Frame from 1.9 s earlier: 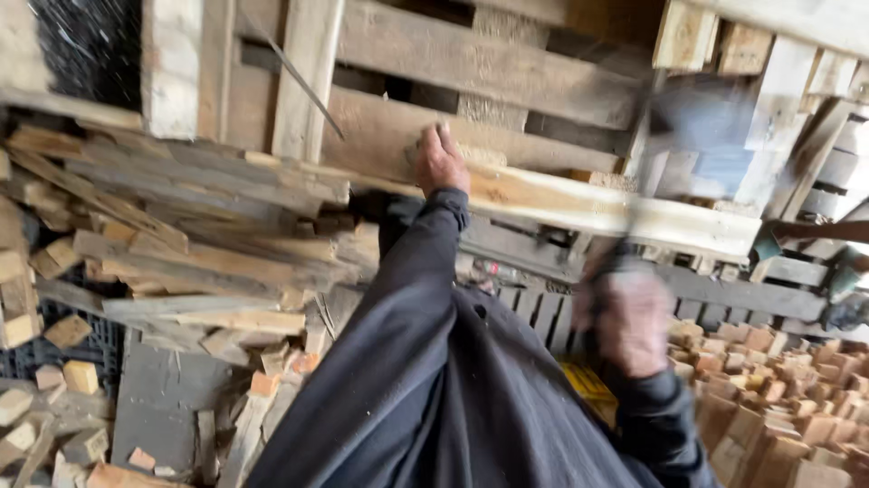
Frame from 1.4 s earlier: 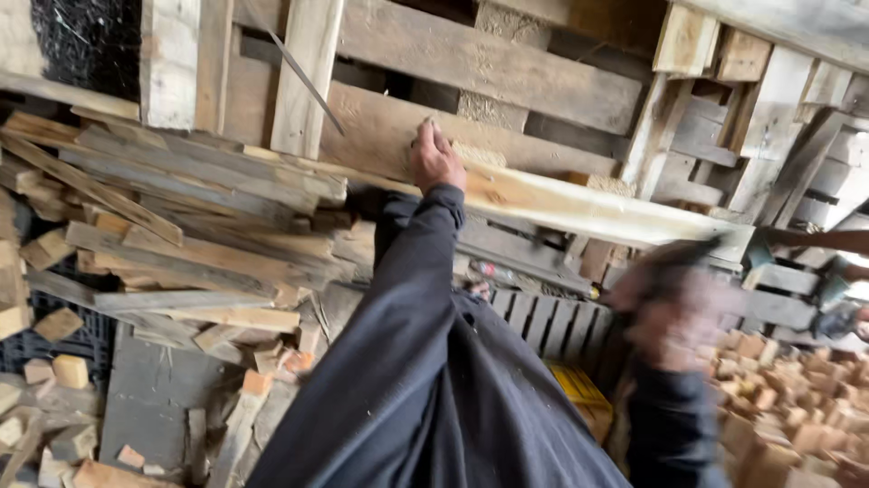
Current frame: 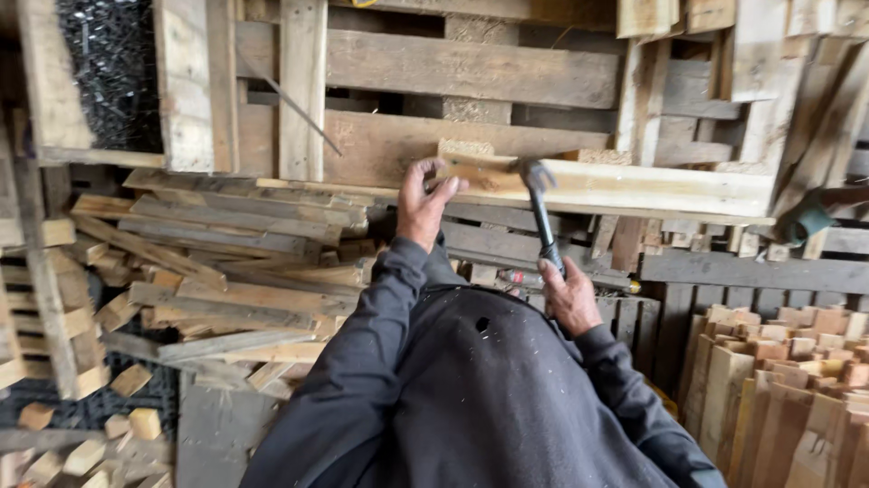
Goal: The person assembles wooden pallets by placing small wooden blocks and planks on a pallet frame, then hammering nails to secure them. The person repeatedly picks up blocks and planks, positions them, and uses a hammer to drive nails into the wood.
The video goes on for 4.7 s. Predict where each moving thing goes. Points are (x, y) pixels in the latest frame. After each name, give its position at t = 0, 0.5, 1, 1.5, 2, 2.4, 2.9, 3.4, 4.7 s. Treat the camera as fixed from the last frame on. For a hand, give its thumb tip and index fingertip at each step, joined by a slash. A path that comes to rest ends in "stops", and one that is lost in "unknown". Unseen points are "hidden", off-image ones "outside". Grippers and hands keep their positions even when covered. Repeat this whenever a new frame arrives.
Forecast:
claw hammer: (542, 217) (532, 225) (515, 209) (535, 196) (563, 158) (523, 241) (488, 21) (516, 38) hidden
pale plank with attached blocks: (607, 186) (607, 186) (607, 186) (607, 186) (607, 186) (607, 186) (607, 186) (607, 186) (567, 418)
left hand: (451, 178)/(445, 170) (465, 175)/(462, 168) (466, 174)/(465, 164) (412, 132)/(409, 134) (413, 138)/(409, 143) (410, 140)/(410, 146) (421, 136)/(419, 147) (438, 144)/(440, 156) (512, 367)/(512, 342)
right hand: (541, 266)/(546, 275) (533, 273)/(534, 284) (532, 266)/(536, 273) (554, 250)/(558, 265) (586, 222)/(575, 233) (539, 273)/(548, 268) (507, 87)/(528, 94) (538, 123)/(552, 98) (536, 405)/(532, 381)

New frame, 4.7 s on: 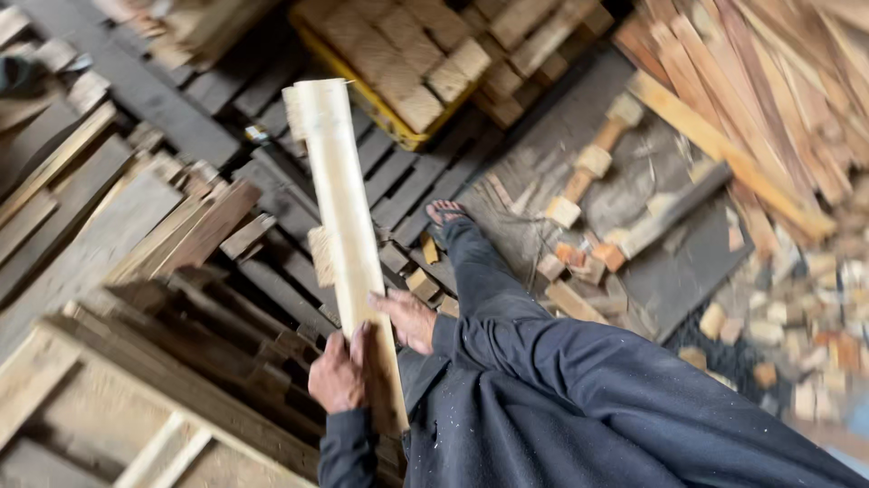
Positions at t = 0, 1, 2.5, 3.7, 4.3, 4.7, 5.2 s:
pale plank with attached blocks: (348, 244) (624, 143) hidden hidden hidden hidden hidden
left hand: (365, 328)/(349, 341) (442, 206)/(456, 225) outside outside outside outside outside
right hand: (367, 294)/(356, 298) (557, 177)/(552, 170) outside outside outside outside outside

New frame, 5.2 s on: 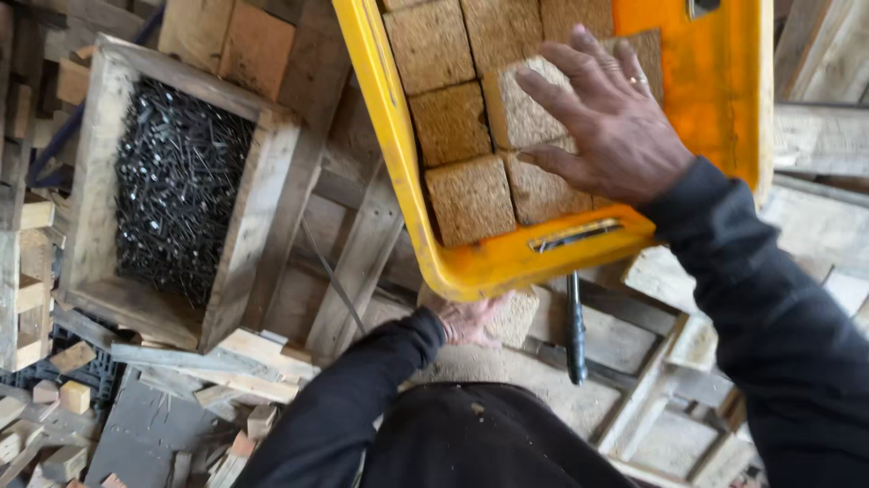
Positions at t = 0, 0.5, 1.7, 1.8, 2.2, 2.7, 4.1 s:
pressed-wood block: (511, 316) (511, 316) (511, 316) (511, 316) (510, 325) (499, 359) outside
pressed-wood block: (532, 103) (530, 105) (597, 116) (652, 252) (539, 436) (519, 415) (493, 396)
left hand: (505, 349)/(517, 278) (499, 340)/(506, 279) (500, 334)/(514, 266) (499, 338)/(511, 269) (477, 343)/(499, 266) (451, 361)/(479, 303) (526, 473)/(530, 405)
right hand: (529, 163)/(532, 86) (516, 162)/(512, 48) (702, 142)/(702, 103) (773, 297)/(784, 233) (534, 434)/(578, 410) (491, 435)/(551, 392) outside/(525, 466)

